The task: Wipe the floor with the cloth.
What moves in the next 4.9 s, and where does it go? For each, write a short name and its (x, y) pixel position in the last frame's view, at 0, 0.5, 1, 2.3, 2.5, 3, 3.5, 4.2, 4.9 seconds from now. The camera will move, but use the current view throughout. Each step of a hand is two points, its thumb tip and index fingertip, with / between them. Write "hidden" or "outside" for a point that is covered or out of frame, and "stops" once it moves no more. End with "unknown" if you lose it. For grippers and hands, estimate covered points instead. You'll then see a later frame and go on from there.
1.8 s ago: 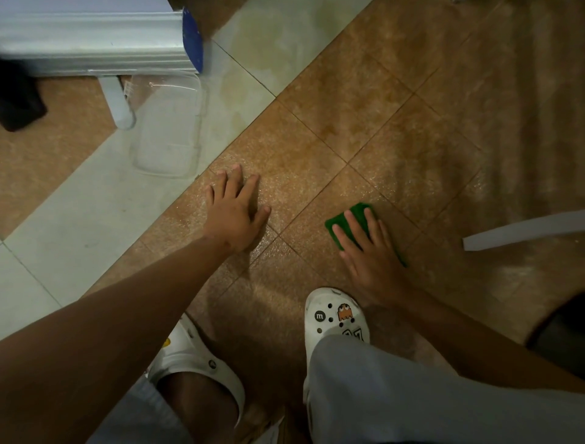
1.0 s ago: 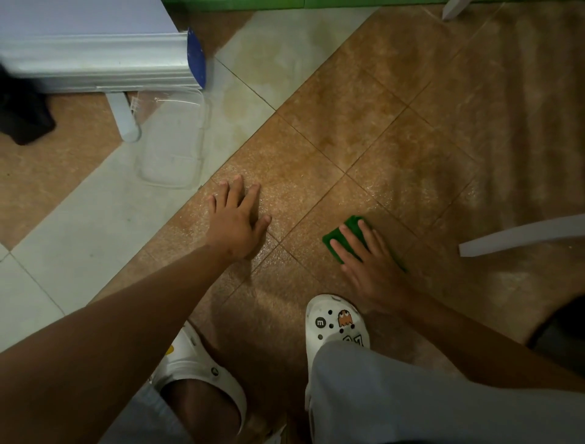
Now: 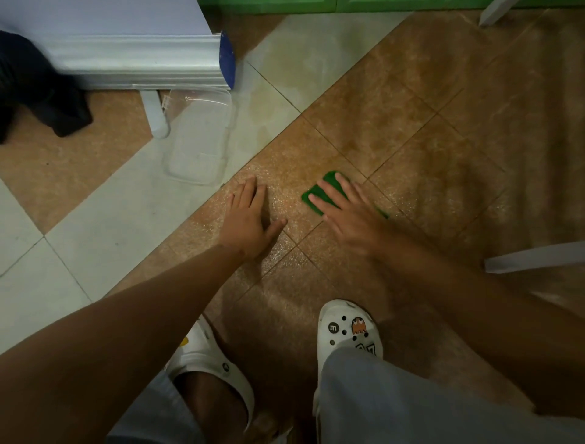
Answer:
green cleaning cloth: (338, 200) (351, 234) (338, 209) (308, 181) (313, 189) (325, 201) (380, 242) (385, 238) (386, 215)
left hand: (285, 218)/(261, 181) (285, 218)/(262, 182) (284, 218)/(261, 181) (281, 219)/(260, 183) (281, 220)/(260, 183) (282, 220)/(261, 182) (327, 220)/(319, 187) (332, 221)/(325, 187) (332, 222)/(325, 186)
right hand: (325, 215)/(314, 195) (339, 251)/(327, 229) (324, 224)/(316, 203) (294, 195)/(283, 171) (299, 203)/(290, 180) (314, 217)/(304, 198) (365, 254)/(361, 230) (368, 244)/(366, 221) (368, 221)/(369, 196)

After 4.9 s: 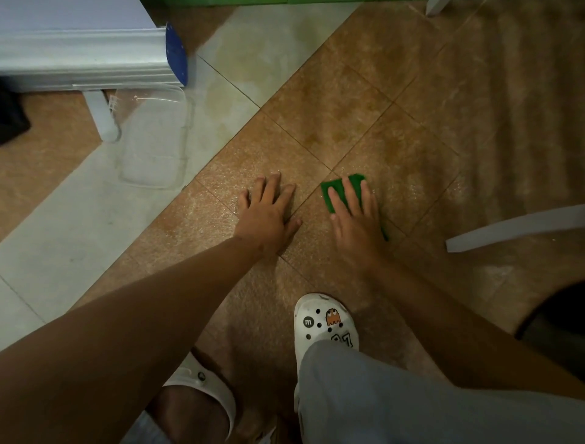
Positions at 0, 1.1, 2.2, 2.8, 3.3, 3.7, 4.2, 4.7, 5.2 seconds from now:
green cleaning cloth: (352, 205) (373, 225) (397, 191) (401, 190) (381, 233) (412, 179) (393, 203) (392, 201) (413, 158)
left hand: (300, 217)/(291, 181) (317, 217)/(323, 178) (329, 217)/(325, 175) (328, 218)/(325, 175) (332, 219)/(326, 176) (330, 218)/(326, 176) (331, 216)/(325, 176) (324, 202)/(320, 164) (323, 203)/(319, 165)
right hand: (336, 213)/(335, 188) (355, 231)/(362, 205) (377, 193)/(391, 170) (382, 190)/(396, 167) (362, 236)/(375, 211) (392, 177)/(415, 157) (373, 202)/(387, 179) (372, 200)/(388, 177) (395, 156)/(413, 134)

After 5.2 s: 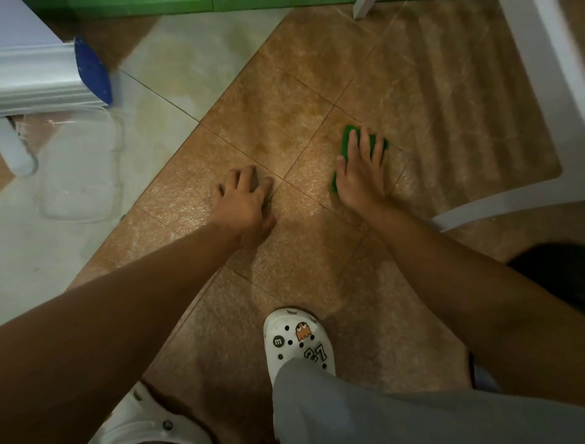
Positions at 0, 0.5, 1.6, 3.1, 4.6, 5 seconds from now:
green cleaning cloth: (360, 157) (346, 204) (358, 152) (357, 147) (356, 141) (348, 171)
left hand: (278, 214)/(269, 175) (278, 214)/(269, 175) (277, 205)/(267, 166) stops
right hand: (343, 158)/(357, 134) (326, 206)/(335, 180) (341, 149)/(353, 125) (338, 145)/(351, 121) (334, 139)/(348, 113) (329, 170)/(335, 145)

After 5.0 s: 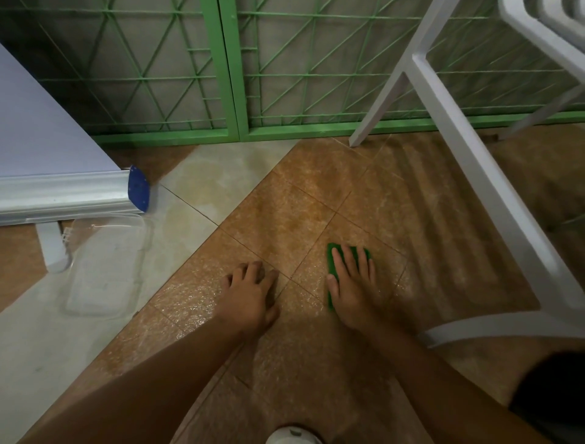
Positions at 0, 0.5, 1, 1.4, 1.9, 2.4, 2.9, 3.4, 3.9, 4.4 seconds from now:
green cleaning cloth: (350, 273) (344, 275) (333, 254) (296, 311) (289, 305) (261, 304) (259, 292) (221, 300) (197, 282) (204, 318)
left hand: (282, 303)/(276, 266) (281, 304)/(274, 266) (274, 306)/(268, 266) (253, 313)/(240, 273) (243, 319)/(231, 279) (235, 302)/(228, 274) (283, 300)/(267, 269) (245, 312)/(230, 279) (218, 294)/(205, 260) (229, 332)/(212, 296)
right hand: (333, 272)/(338, 248) (326, 276)/(330, 252) (314, 254)/(320, 230) (279, 325)/(277, 296) (271, 316)/(270, 288) (251, 287)/(249, 259) (304, 288)/(304, 267) stops

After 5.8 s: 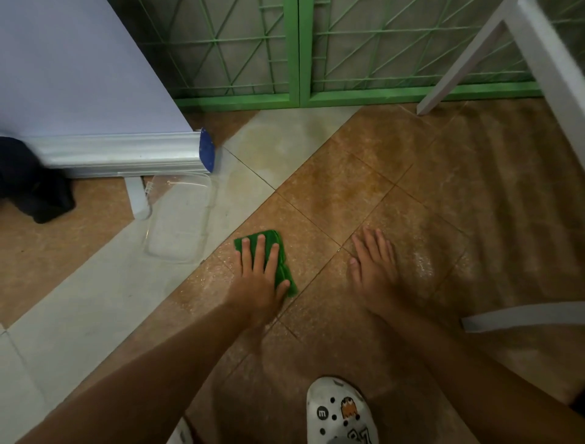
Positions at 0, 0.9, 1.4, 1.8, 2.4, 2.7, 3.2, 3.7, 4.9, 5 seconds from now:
green cleaning cloth: (264, 262) (329, 268) (412, 240) (366, 285) (435, 240) (382, 292) (425, 198) (381, 265) (403, 195) (397, 207)
left hand: (288, 278)/(273, 243) (292, 250)/(291, 224) (285, 256)/(278, 228) (285, 255)/(278, 228) (285, 257)/(278, 228) (302, 260)/(295, 224) (330, 253)/(317, 214) (329, 254)/(317, 215) (318, 254)/(312, 218) (306, 256)/(298, 220)
right hand: (355, 257)/(356, 236) (321, 263)/(325, 239) (404, 238)/(416, 220) (352, 298)/(355, 269) (417, 237)/(439, 224) (362, 297)/(374, 271) (412, 195)/(428, 181) (363, 269)/(374, 246) (387, 195)/(403, 178) (381, 208)/(397, 189)

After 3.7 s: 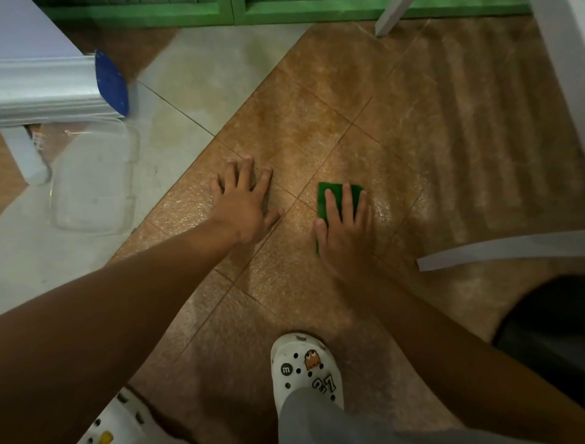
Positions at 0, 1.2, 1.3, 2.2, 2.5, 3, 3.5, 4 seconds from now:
green cleaning cloth: (340, 214) (361, 135) (355, 149) (332, 168) (303, 234) (310, 167) (288, 179) (288, 224)
left hand: (284, 207)/(267, 163) (272, 209)/(261, 167) (257, 212)/(245, 171) (243, 214)/(224, 176) (242, 213)/(224, 177) (237, 211)/(223, 177) (234, 214)/(221, 182) (233, 214)/(220, 182)
right hand: (322, 220)/(332, 195) (344, 135)/(361, 115) (338, 151)/(354, 128) (311, 175)/(324, 149) (285, 248)/(288, 219) (292, 176)/(300, 149) (276, 191)/(273, 165) (273, 243)/(272, 212)

